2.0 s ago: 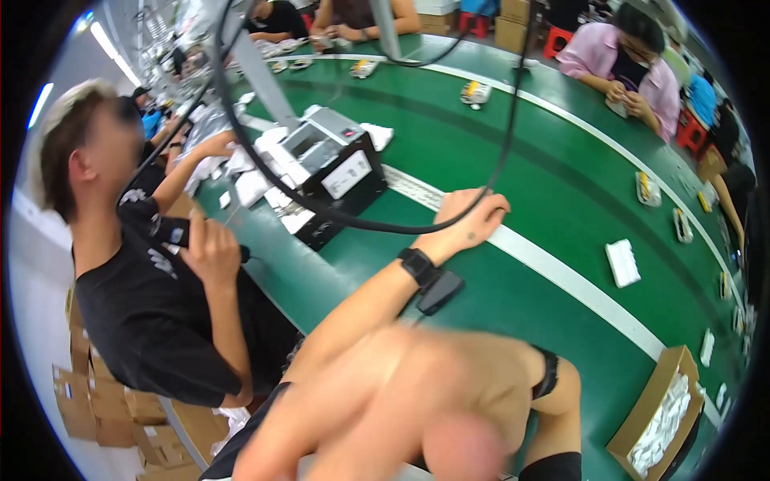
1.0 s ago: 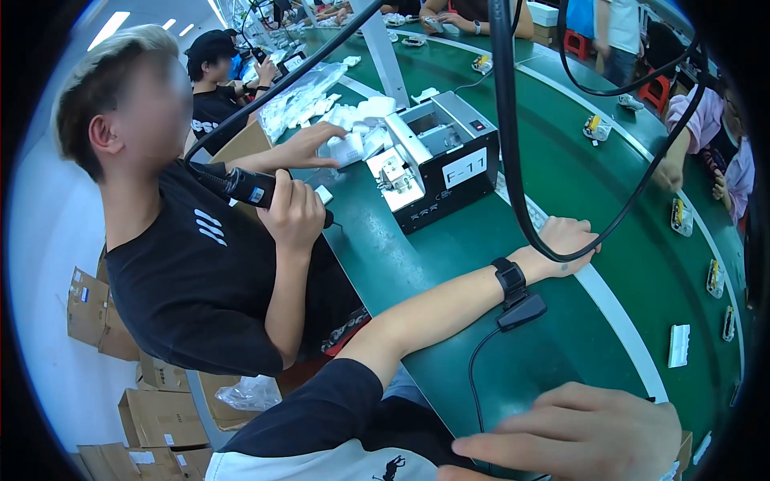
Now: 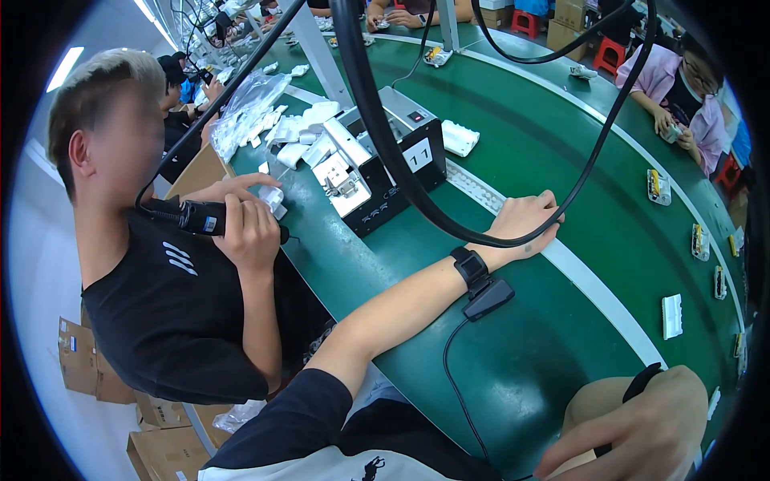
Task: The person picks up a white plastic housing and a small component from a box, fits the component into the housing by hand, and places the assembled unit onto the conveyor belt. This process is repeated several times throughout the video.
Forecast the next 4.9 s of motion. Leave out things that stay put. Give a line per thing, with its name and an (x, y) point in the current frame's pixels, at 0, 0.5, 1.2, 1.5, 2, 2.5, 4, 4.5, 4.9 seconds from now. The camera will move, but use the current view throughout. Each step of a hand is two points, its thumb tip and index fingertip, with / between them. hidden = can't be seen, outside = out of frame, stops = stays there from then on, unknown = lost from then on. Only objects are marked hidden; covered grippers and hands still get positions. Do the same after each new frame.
white plastic housing: (458, 138) (458, 138) (458, 138) (458, 138) (458, 138) (458, 138) (591, 225) (628, 348) (620, 366)
left hand: (552, 225)/(554, 219) (553, 223)/(556, 223) (553, 224)/(558, 218) (557, 225)/(564, 220) (557, 230)/(565, 227) (558, 227)/(568, 231) (561, 214)/(551, 184) (564, 326)/(591, 289) (555, 346)/(583, 313)
right hand: outside outside (638, 475)/outside outside outside outside (675, 429)/(683, 421) (653, 451)/(656, 449) (677, 444)/(684, 440)

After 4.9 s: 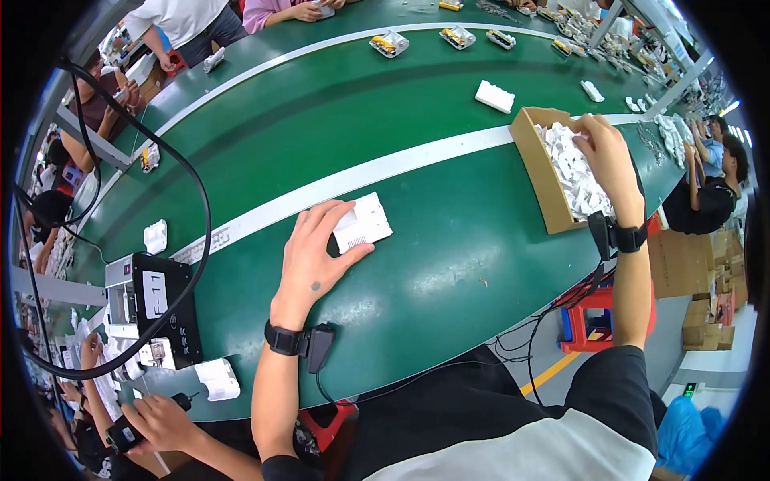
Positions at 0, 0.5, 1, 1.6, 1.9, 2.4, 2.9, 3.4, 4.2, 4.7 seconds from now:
white plastic housing: (362, 222) (357, 219) (360, 218) (362, 217) (370, 215) (380, 202) (342, 119) (362, 109) (390, 95) (390, 95)
white plastic housing: (155, 236) (155, 236) (155, 236) (155, 236) (155, 236) (155, 236) (155, 236) (155, 236) (194, 210) (272, 198)
small white plastic component: hidden (433, 196) (424, 193) (359, 203) (354, 202) hidden hidden hidden hidden hidden
left hand: (367, 247)/(352, 206) (368, 242)/(351, 208) (372, 241)/(355, 209) (373, 238)/(355, 213) (374, 238)/(360, 210) (375, 235)/(362, 204) (302, 201)/(296, 194) (304, 189)/(280, 183) (277, 200)/(275, 193) (312, 205)/(289, 178)
right hand: (573, 144)/(574, 135) (429, 205)/(427, 196) (431, 188)/(424, 181) (375, 214)/(374, 209) (379, 213)/(376, 205) (374, 198)/(362, 190) (327, 114)/(322, 109) (224, 200)/(214, 187) (240, 178)/(245, 170) (310, 180)/(322, 169)

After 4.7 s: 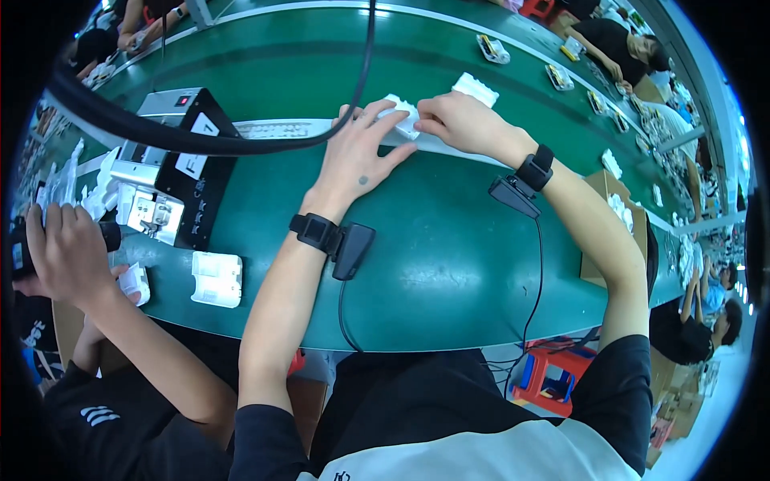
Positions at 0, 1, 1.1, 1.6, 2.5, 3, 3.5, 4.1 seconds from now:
white plastic housing: (399, 117) hidden hidden (446, 202) (446, 202) (446, 202) (446, 202) (454, 210)
left hand: (406, 148)/(399, 112) (484, 205)/(472, 216) (487, 206)/(471, 222) (447, 163)/(446, 171) (334, 58)/(347, 66) (378, 132)/(374, 131) (370, 144)/(369, 138) (432, 210)/(430, 200)
right hand: (413, 126)/(427, 122) (425, 45)/(433, 55) (417, 55)/(428, 62) (449, 55)/(440, 69) (337, 289)/(344, 279) (630, 192)/(623, 196) (609, 219)/(610, 220) (628, 197)/(627, 195)

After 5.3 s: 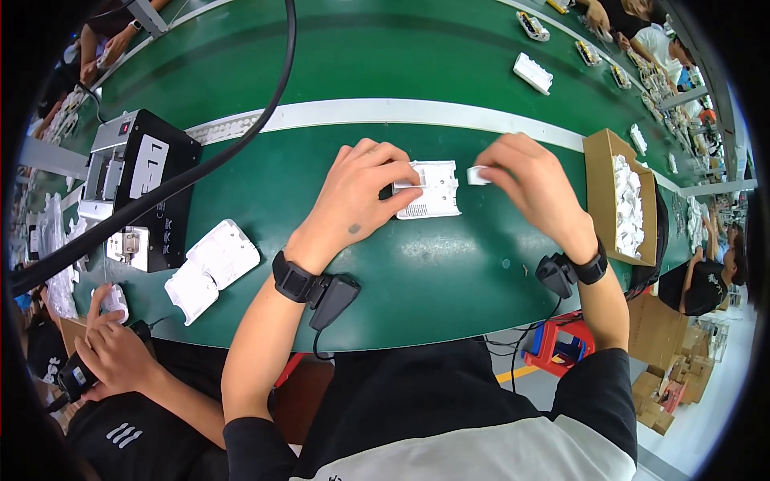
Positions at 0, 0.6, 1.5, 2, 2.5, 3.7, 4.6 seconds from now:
white plastic housing: (427, 190) (423, 190) (435, 156) (496, 71) stops
white plastic housing: (224, 253) (224, 253) (224, 253) (242, 219) (427, 184) (421, 184) (409, 159)
small white plastic component: (478, 176) (424, 172) hidden hidden hidden hidden hidden
small white plastic component: hidden hidden hidden hidden (609, 169) (425, 167) hidden
left hand: (414, 193)/(408, 186) (411, 192)/(406, 187) (385, 183)/(392, 150) (258, 242)/(255, 224) (419, 209)/(429, 185) (429, 213)/(409, 179) (405, 204)/(393, 162)
right hand: (486, 174)/(487, 166) (450, 187)/(446, 182) (441, 146)/(436, 139) (611, 196)/(616, 187) (621, 172)/(619, 167) (444, 182)/(442, 175) (435, 150)/(435, 146)

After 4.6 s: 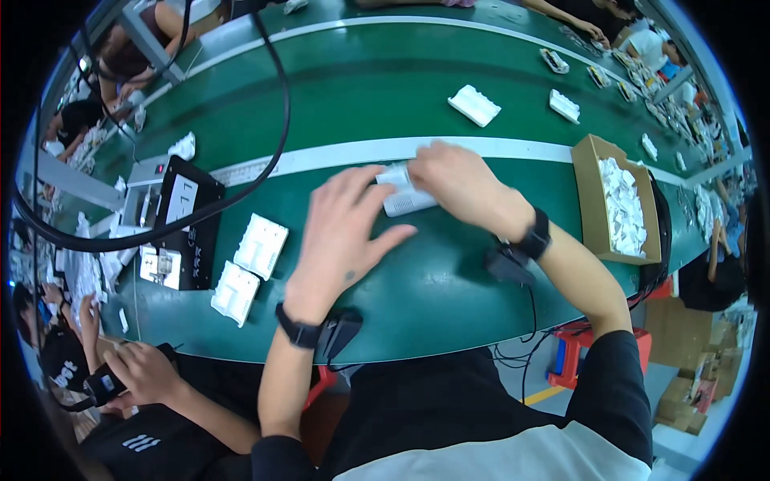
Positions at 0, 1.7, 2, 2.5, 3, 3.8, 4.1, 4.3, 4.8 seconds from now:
white plastic housing: (405, 190) (492, 119) stops
white plastic housing: (261, 245) (417, 202) (420, 202) (397, 187) (410, 94) stops
white plastic housing: (235, 292) (235, 292) (235, 292) (235, 292) (301, 248) (435, 206) (428, 207) (427, 207) (410, 209)
small white plastic component: hidden hidden hidden hidden hidden hidden (526, 201) (489, 230) (419, 195)
left hand: (398, 229)/(383, 193) (417, 236)/(416, 202) (420, 241)/(420, 205) (400, 229)/(394, 187) (311, 265)/(294, 250) (438, 240)/(424, 205) (433, 239)/(419, 204) (431, 240)/(417, 204) (420, 240)/(411, 203)
right hand: (425, 179)/(424, 175) (437, 207)/(435, 203) (441, 209)/(441, 206) (421, 179)/(404, 168) (626, 205)/(630, 183) (634, 202)/(637, 198) (537, 199)/(538, 187) (478, 225)/(479, 204) (439, 207)/(437, 201)

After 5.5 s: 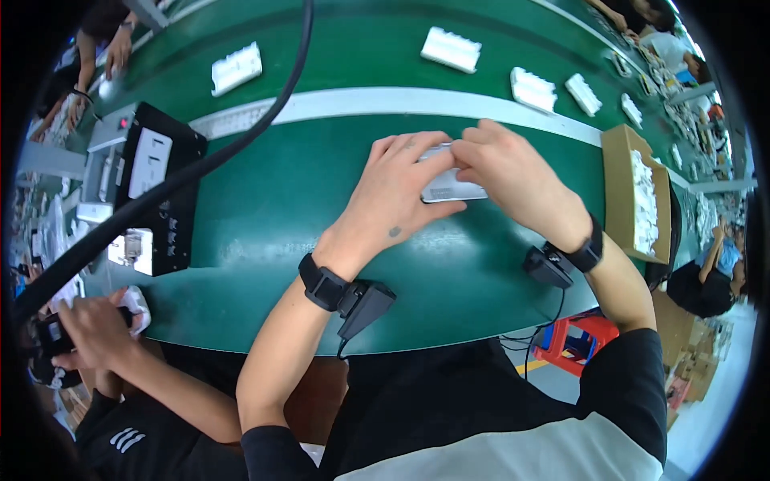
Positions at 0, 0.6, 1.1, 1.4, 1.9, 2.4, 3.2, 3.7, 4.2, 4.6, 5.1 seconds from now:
white plastic housing: (450, 176) (476, 82) (500, 78) (500, 78) (500, 78) (500, 78) (500, 78) (500, 78) (500, 78) (500, 78) hidden
white plastic housing: (236, 69) (236, 69) (294, 69) (408, 125) (430, 158) (415, 151) (409, 151) (405, 147) (406, 152) (416, 145) (421, 62)
small white plastic component: hidden hidden hidden hidden (465, 163) (430, 154) (420, 149) (417, 150) hidden hidden hidden
left hand: (453, 207)/(456, 163) (289, 100)/(276, 69) (280, 95)/(267, 73) (377, 145)/(365, 113) (418, 185)/(411, 150) (419, 185)/(414, 148) (419, 185)/(414, 150) (408, 180)/(406, 141) (413, 176)/(412, 146) (423, 174)/(417, 141) (247, 266)/(213, 250)
right hand: (464, 174)/(466, 167) (483, 88)/(485, 71) (617, 208)/(624, 203) (644, 176)/(644, 173) (476, 164)/(477, 154) (443, 150)/(448, 144) (445, 149)/(440, 144) (427, 146)/(429, 139) (433, 152)/(434, 142) (437, 143)/(442, 136) (526, 76)/(527, 66)

